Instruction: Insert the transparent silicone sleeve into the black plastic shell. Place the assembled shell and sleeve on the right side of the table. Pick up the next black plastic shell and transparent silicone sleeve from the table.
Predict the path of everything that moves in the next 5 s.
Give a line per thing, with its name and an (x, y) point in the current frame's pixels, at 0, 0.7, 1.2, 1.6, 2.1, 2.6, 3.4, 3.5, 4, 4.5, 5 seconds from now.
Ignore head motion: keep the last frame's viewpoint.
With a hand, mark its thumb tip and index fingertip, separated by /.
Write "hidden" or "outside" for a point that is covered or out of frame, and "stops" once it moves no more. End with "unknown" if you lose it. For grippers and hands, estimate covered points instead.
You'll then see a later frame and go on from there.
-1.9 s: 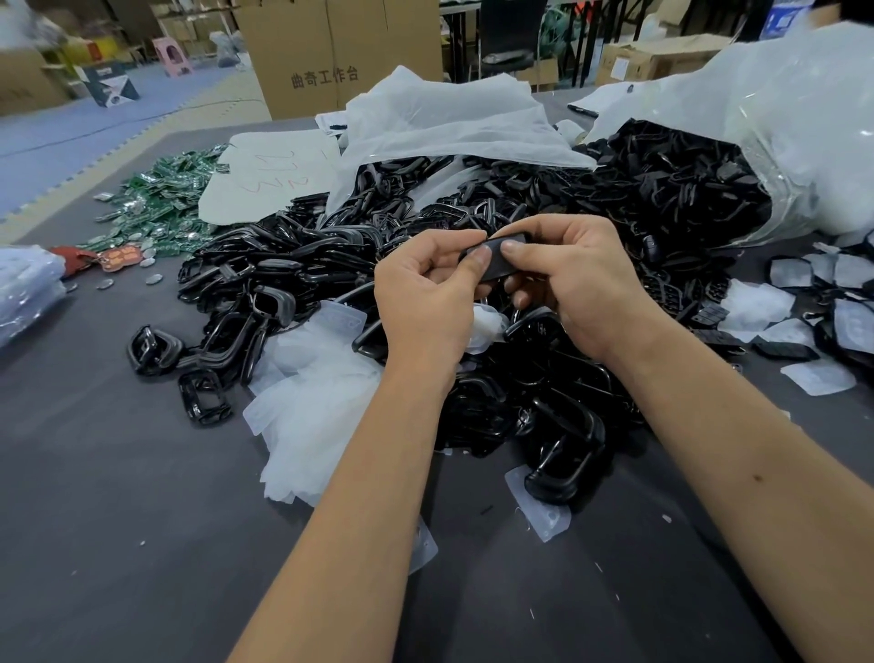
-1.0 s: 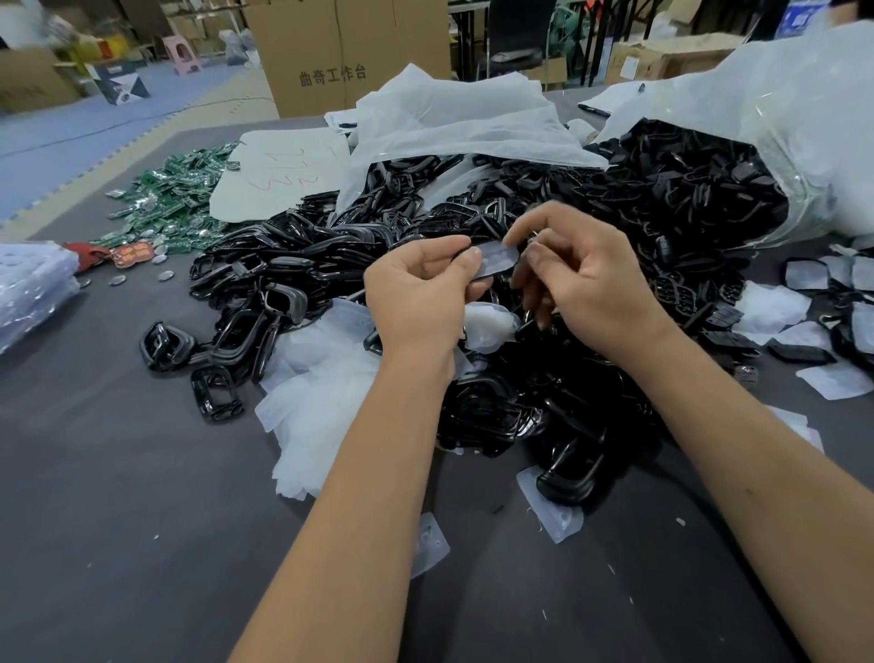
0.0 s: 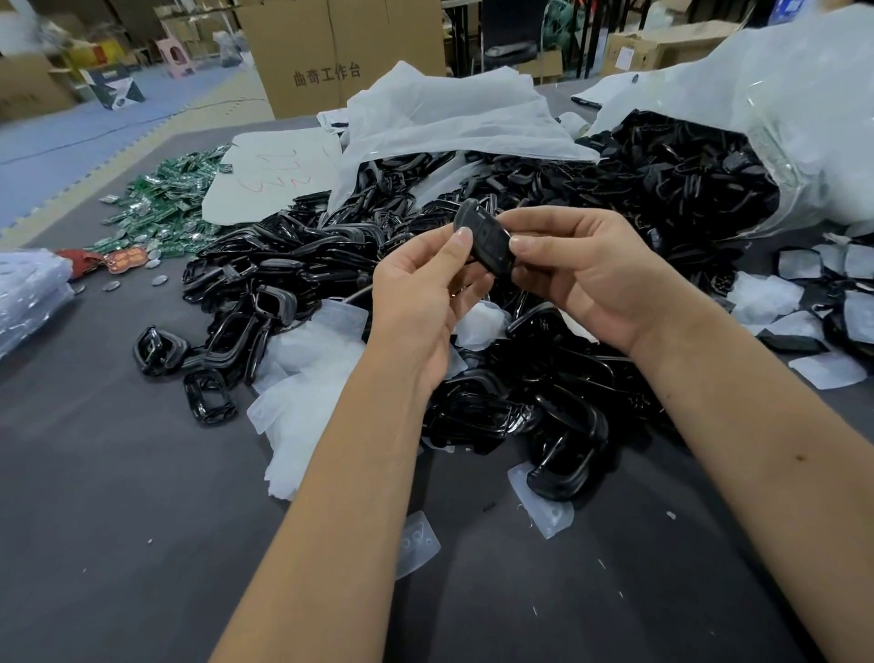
black plastic shell: (485, 236) (497, 232) (485, 259) (506, 251) (497, 272) (613, 264) hidden hidden hidden hidden hidden
transparent silicone sleeve: hidden hidden (480, 242) (508, 247) (498, 275) (615, 264) hidden hidden hidden hidden hidden
left hand: (468, 241)/(474, 237) (483, 250)/(482, 244) (468, 257)/(473, 261) (478, 261)/(479, 259) (476, 274)/(479, 267) (579, 257)/(579, 254) (588, 257)/(594, 279) (518, 263)/(524, 275) (427, 280)/(426, 270) (409, 234)/(399, 282) (411, 234)/(396, 236)
right hand: (516, 250)/(501, 228) (515, 247)/(507, 231) (510, 232)/(485, 249) (486, 243)/(505, 247) (502, 254)/(504, 269) (610, 290)/(611, 245) (695, 264)/(693, 253) (608, 278)/(606, 271) (499, 300)/(491, 278) (515, 311)/(499, 308) (523, 232)/(534, 224)

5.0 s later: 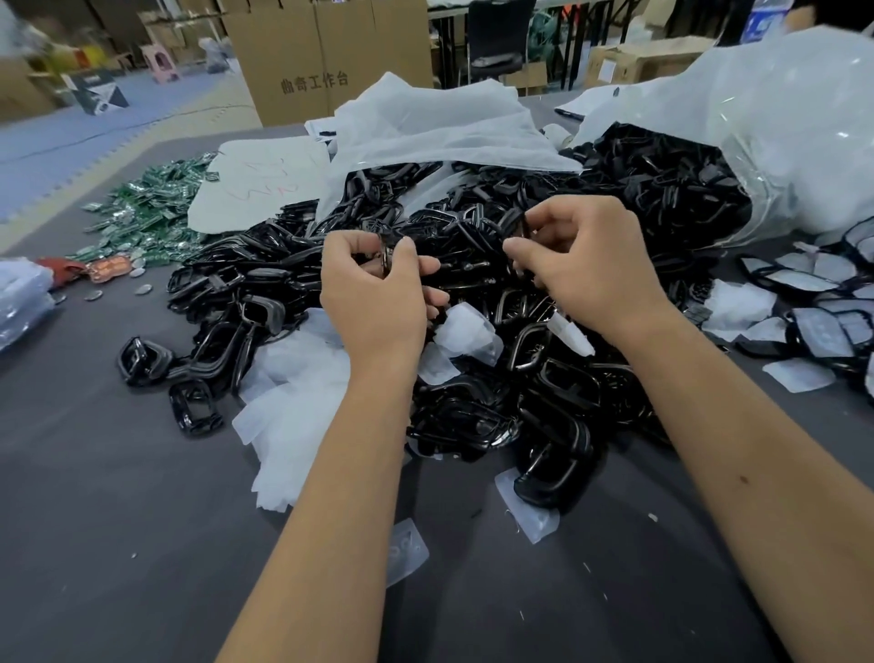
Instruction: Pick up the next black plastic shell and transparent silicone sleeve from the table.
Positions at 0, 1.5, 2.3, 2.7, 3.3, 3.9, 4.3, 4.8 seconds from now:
black plastic shell: (389, 257) (494, 285) (463, 283) (461, 275) (468, 283) stops
black plastic button insert: hidden hidden (495, 275) (496, 270) (502, 251) (480, 277) (471, 283) (471, 286)
left hand: (398, 244)/(383, 246) (471, 289)/(485, 285) (440, 289)/(463, 273) (434, 283)/(458, 274) (432, 286)/(456, 269) (442, 299)/(469, 275) (444, 296)/(466, 271) (437, 299)/(465, 272)
right hand: (508, 242)/(519, 234) (603, 289)/(599, 275) (518, 278)/(509, 270) (518, 272)/(518, 266) (515, 251)/(516, 240) (495, 263)/(471, 259) (480, 276)/(481, 273) (478, 278)/(497, 277)

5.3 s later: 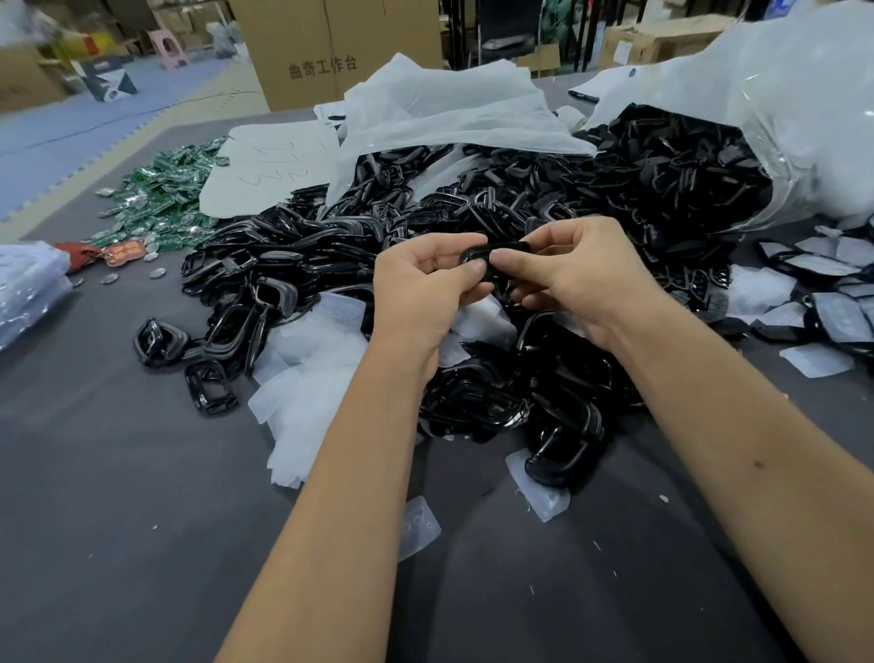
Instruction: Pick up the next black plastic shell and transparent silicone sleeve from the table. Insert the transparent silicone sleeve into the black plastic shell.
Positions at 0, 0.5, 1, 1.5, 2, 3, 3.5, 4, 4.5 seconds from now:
black plastic shell: (492, 260) (485, 265) (438, 230) (372, 204) (299, 197) (485, 241) (472, 244) (405, 224) (478, 257)
black plastic button insert: (492, 260) (485, 265) (438, 230) (372, 204) (300, 197) (485, 241) (472, 244) (405, 224) hidden
transparent silicone sleeve: hidden hidden hidden hidden hidden (508, 256) (519, 255) (513, 254) (511, 275)
left hand: (476, 274)/(481, 250) (478, 271)/(477, 257) (424, 234)/(419, 218) (361, 220)/(352, 207) (301, 210)/(284, 202) (475, 252)/(468, 241) (458, 253)/(457, 238) (393, 231)/(388, 213) (472, 272)/(477, 248)
right hand: (488, 261)/(511, 263) (501, 262)/(508, 262) (463, 249)/(487, 254) (397, 384)/(391, 376) (348, 312)/(338, 289) (498, 266)/(509, 262) (504, 262)/(523, 262) (495, 263)/(512, 262) (502, 244)/(498, 257)

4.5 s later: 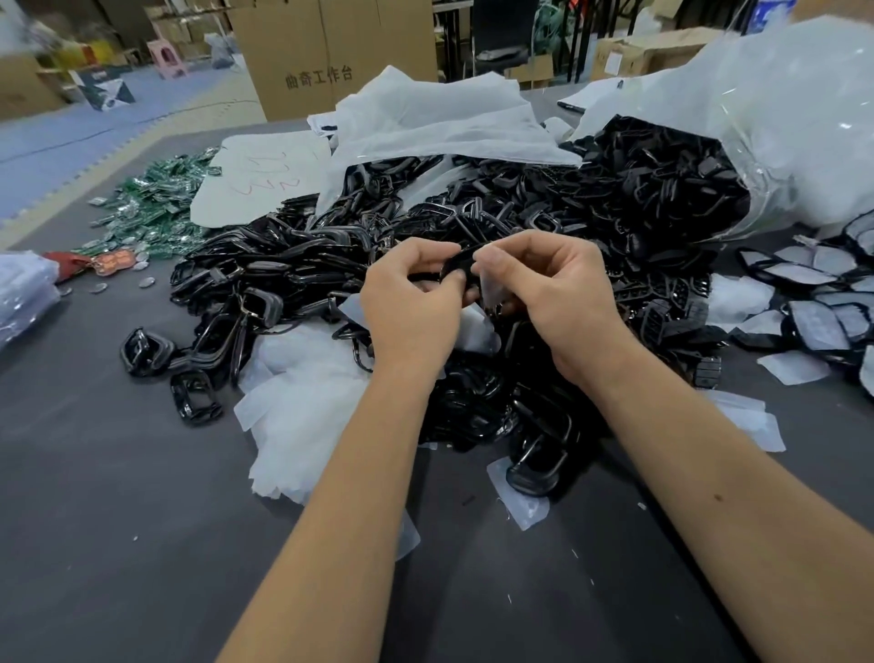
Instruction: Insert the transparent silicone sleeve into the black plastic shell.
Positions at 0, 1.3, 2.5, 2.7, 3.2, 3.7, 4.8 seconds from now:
black plastic shell: (462, 267) (477, 275) (478, 276) (480, 274) (470, 273) (475, 269) (457, 270)
transparent silicone sleeve: (493, 284) (482, 275) (482, 275) (482, 274) (473, 273) (476, 269) (456, 264)
left hand: (456, 281)/(460, 258) (452, 296)/(469, 261) (457, 289)/(474, 263) (466, 284)/(475, 262) (462, 275)/(467, 254) (468, 268)/(465, 255) (440, 268)/(445, 256)
right hand: (484, 254)/(480, 266) (502, 253)/(513, 269) (505, 250)/(514, 269) (506, 251)/(515, 271) (491, 256)/(519, 263) (487, 262)/(495, 265) (472, 270)/(469, 254)

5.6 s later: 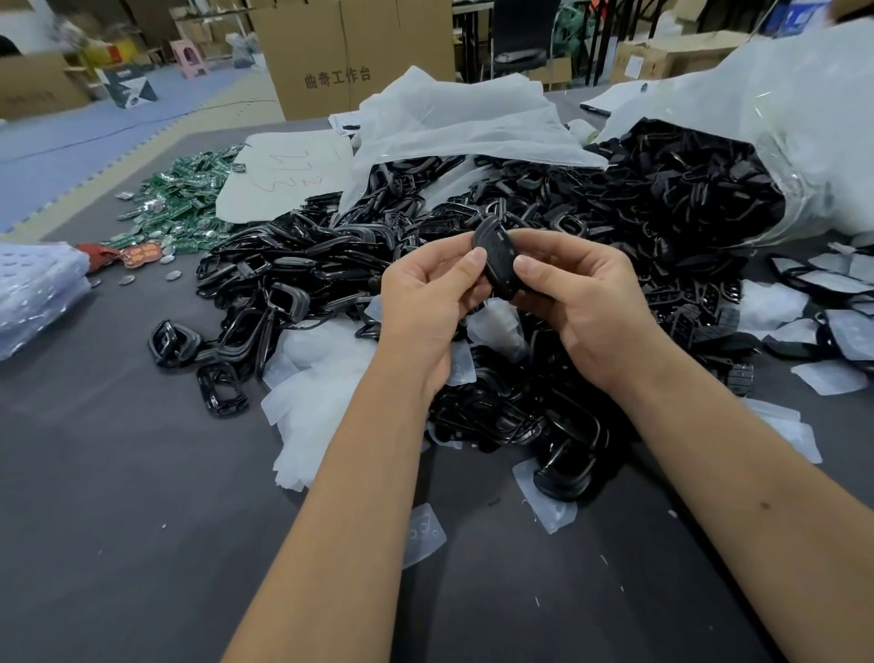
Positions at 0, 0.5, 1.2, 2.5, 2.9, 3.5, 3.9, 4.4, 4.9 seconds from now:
black plastic shell: (497, 256) (506, 260) (495, 269) (509, 278) (496, 266) (508, 264) (513, 272) (502, 265) (499, 264)
black plastic button insert: (497, 256) (506, 260) hidden hidden hidden (508, 264) (513, 272) (502, 265) hidden
transparent silicone sleeve: hidden hidden (500, 260) (508, 280) (498, 265) hidden hidden hidden hidden
left hand: (481, 261)/(490, 243) (487, 264)/(496, 250) (490, 266)/(499, 274) (497, 281)/(496, 270) (476, 270)/(479, 259) (480, 257)/(488, 252) (488, 259)/(498, 255) (473, 254)/(486, 249) (466, 243)/(486, 260)
right hand: (516, 268)/(507, 244) (527, 273)/(522, 234) (552, 267)/(517, 264) (517, 270)/(529, 270) (507, 268)/(503, 242) (522, 256)/(502, 270) (530, 268)/(518, 234) (526, 267)/(516, 237) (523, 270)/(520, 250)

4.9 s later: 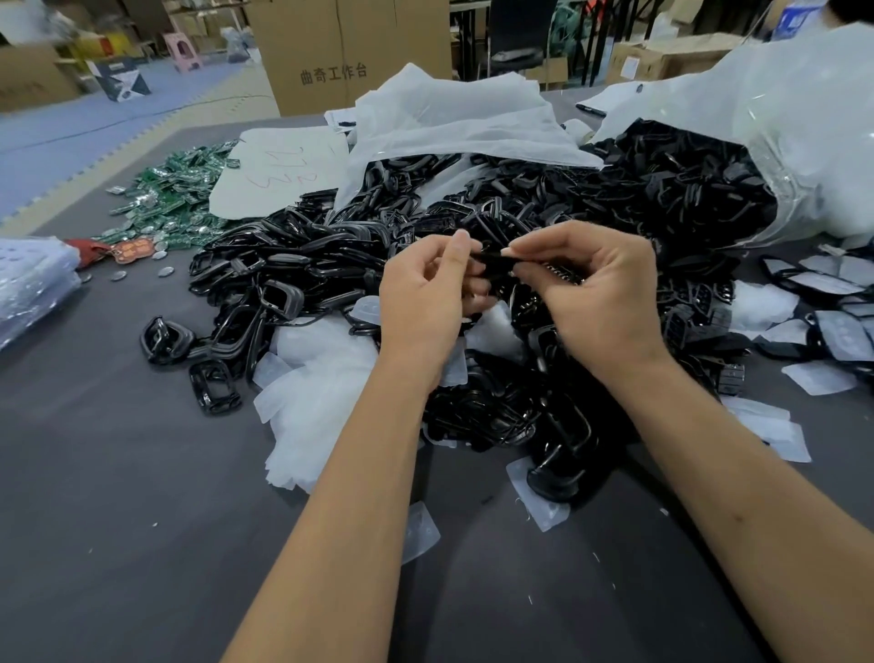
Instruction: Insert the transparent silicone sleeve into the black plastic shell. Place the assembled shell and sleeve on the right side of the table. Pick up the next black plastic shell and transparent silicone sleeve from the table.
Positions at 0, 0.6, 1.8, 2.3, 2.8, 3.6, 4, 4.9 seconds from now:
black plastic shell: (494, 262) (499, 272) (521, 275) (847, 301) hidden hidden hidden hidden
transparent silicone sleeve: hidden (501, 274) (520, 275) (848, 296) hidden hidden hidden hidden
black plastic shell: hidden hidden hidden hidden hidden (555, 258) (522, 245) (490, 285)
left hand: (462, 241)/(482, 258) (488, 272)/(482, 267) (488, 260)/(482, 272) (788, 271)/(776, 273) (589, 296)/(601, 290) (496, 294)/(490, 294) (512, 263)/(500, 259) (475, 268)/(478, 279)
right hand: (518, 269)/(515, 248) (518, 251)/(524, 261) (513, 296)/(536, 265) (820, 293)/outside (663, 294)/(671, 280) (576, 278)/(569, 258) (533, 229)/(543, 229) (620, 264)/(602, 264)

